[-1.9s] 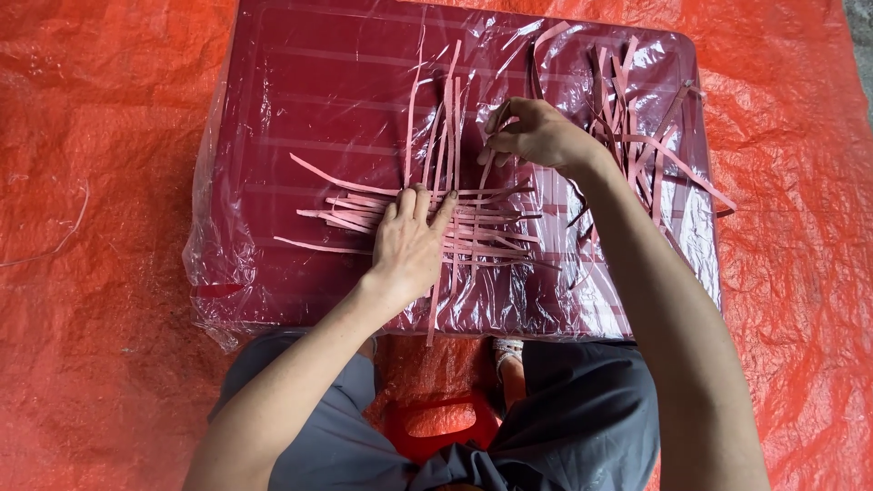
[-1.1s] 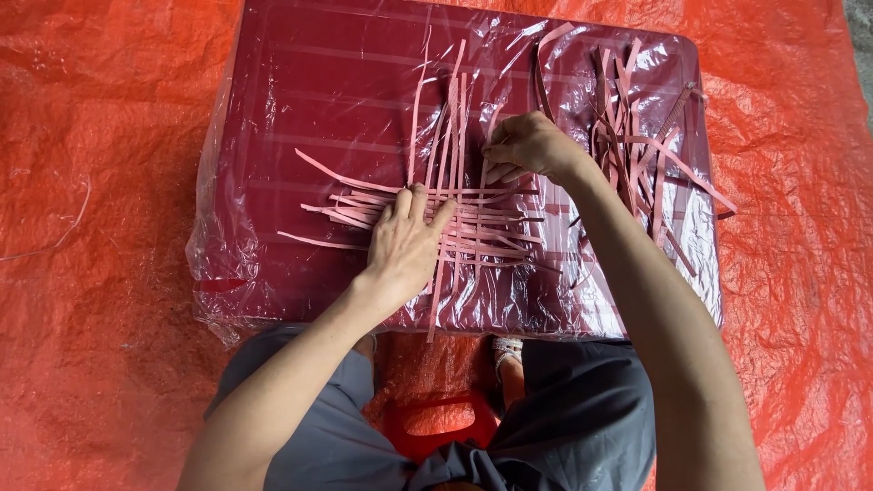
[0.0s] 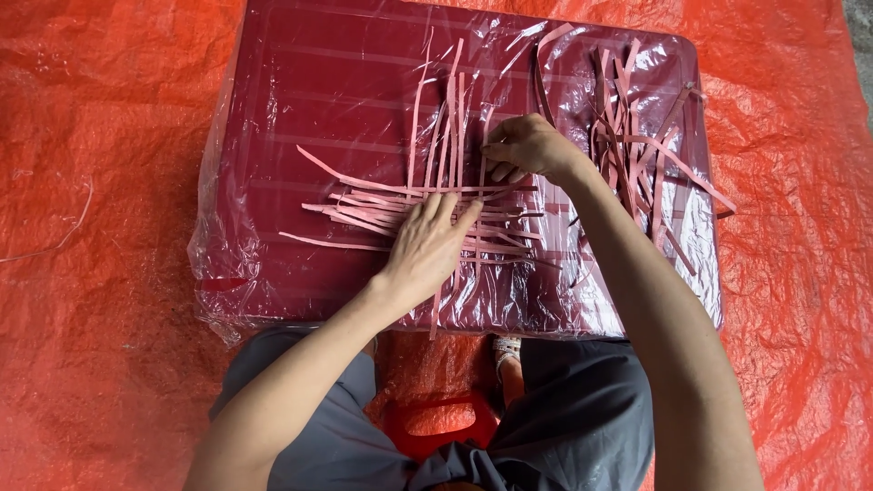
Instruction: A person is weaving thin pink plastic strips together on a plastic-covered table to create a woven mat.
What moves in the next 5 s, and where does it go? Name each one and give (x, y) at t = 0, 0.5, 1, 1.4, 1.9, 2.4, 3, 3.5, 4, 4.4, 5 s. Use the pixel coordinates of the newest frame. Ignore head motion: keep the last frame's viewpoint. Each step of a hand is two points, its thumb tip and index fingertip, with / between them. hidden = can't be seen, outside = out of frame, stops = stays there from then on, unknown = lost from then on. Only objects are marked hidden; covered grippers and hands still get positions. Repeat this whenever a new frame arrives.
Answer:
left hand: (440, 239)/(474, 208) (456, 238)/(480, 213) (451, 241)/(479, 213) (451, 241)/(479, 211) (460, 238)/(477, 212) (457, 237)/(482, 210) (457, 238)/(483, 212) (456, 240)/(485, 213) (465, 233)/(486, 210) (441, 221)/(455, 182) (413, 227)/(417, 185)
right hand: (484, 152)/(485, 147) (488, 165)/(486, 148) (486, 184)/(490, 169) (480, 155)/(487, 164) (511, 174)/(499, 170) (498, 208)/(483, 165) (485, 185)/(488, 177) (477, 145)/(480, 162) (512, 162)/(498, 139) (491, 197)/(488, 169) (474, 230)/(453, 183)

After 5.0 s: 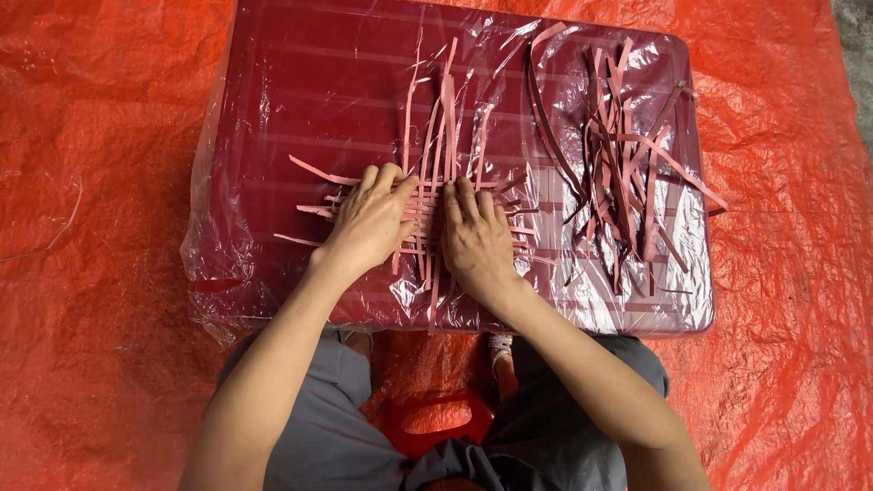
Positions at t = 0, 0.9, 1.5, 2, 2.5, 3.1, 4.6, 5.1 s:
left hand: (407, 227)/(411, 186) (408, 225)/(415, 188) (407, 228)/(414, 195) (407, 201)/(418, 171) (415, 250)/(423, 204) (414, 249)/(420, 200) (436, 250)/(442, 196) (438, 251)/(443, 198)
right hand: (468, 230)/(447, 183) (462, 242)/(444, 192) (462, 239)/(444, 193) (518, 197)/(505, 180) (474, 243)/(480, 222) (468, 241)/(475, 215) (480, 251)/(480, 215) (477, 240)/(474, 216)

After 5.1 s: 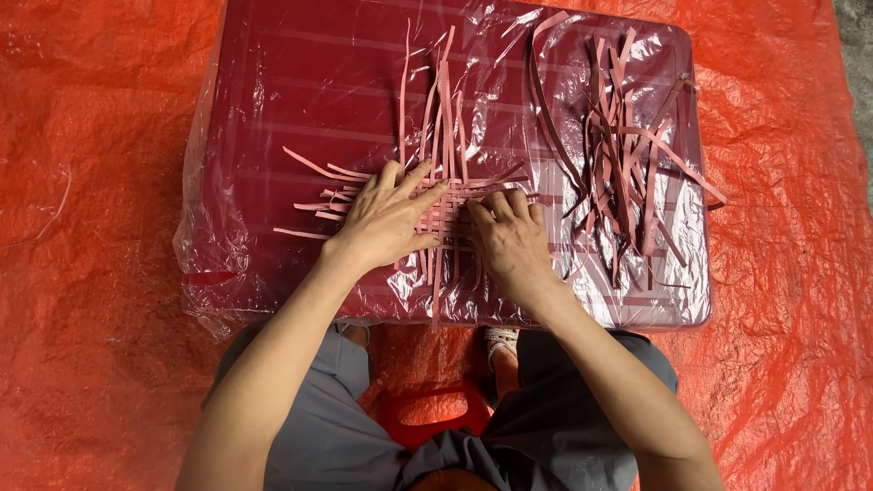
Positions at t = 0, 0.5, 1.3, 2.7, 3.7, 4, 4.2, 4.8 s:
right hand: (475, 233)/(473, 208) (481, 250)/(484, 231) (466, 244)/(472, 209) (471, 242)/(474, 222) (475, 236)/(475, 239) (473, 230)/(467, 236) (471, 232)/(465, 236) (469, 229)/(460, 232)

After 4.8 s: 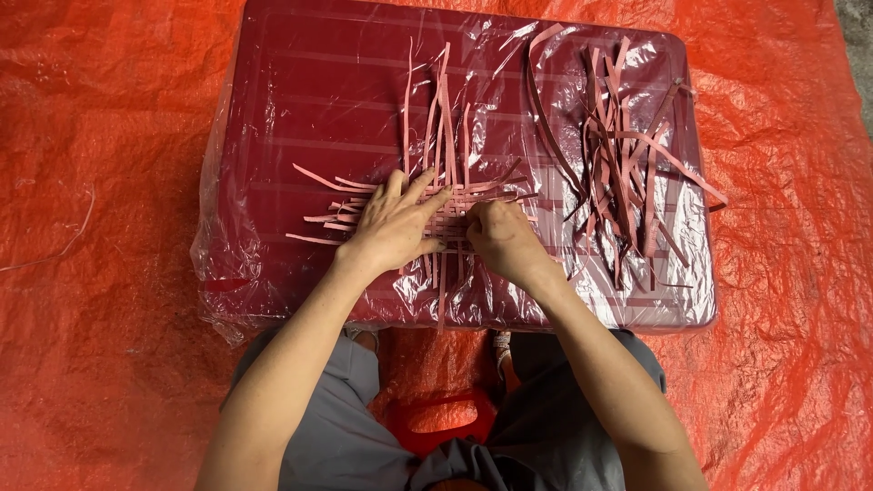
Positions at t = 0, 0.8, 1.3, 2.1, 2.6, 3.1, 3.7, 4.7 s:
left hand: (438, 248)/(450, 194) (310, 125)/(316, 112) (421, 206)/(426, 197) (417, 249)/(416, 230) (416, 245)/(415, 226) stops
right hand: (472, 236)/(464, 239) (660, 125)/(663, 118) (544, 164)/(532, 155) (468, 248)/(459, 227) (467, 240)/(459, 226) (474, 241)/(459, 226) (493, 251)/(476, 219) (490, 254)/(471, 211)

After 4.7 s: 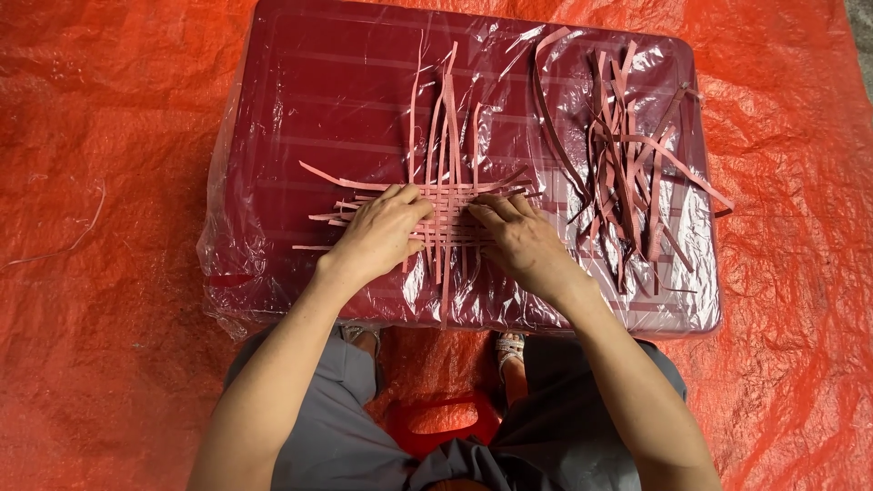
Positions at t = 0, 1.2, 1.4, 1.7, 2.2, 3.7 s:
left hand: (416, 251)/(422, 225) (418, 251)/(424, 219) (418, 252)/(424, 221) (419, 251)/(425, 220) (421, 241)/(426, 218) (372, 144)/(384, 138)
right hand: (492, 258)/(475, 214) (484, 258)/(452, 188) (482, 259)/(448, 184) (480, 260)/(450, 183) (507, 252)/(473, 190) (578, 197)/(595, 197)

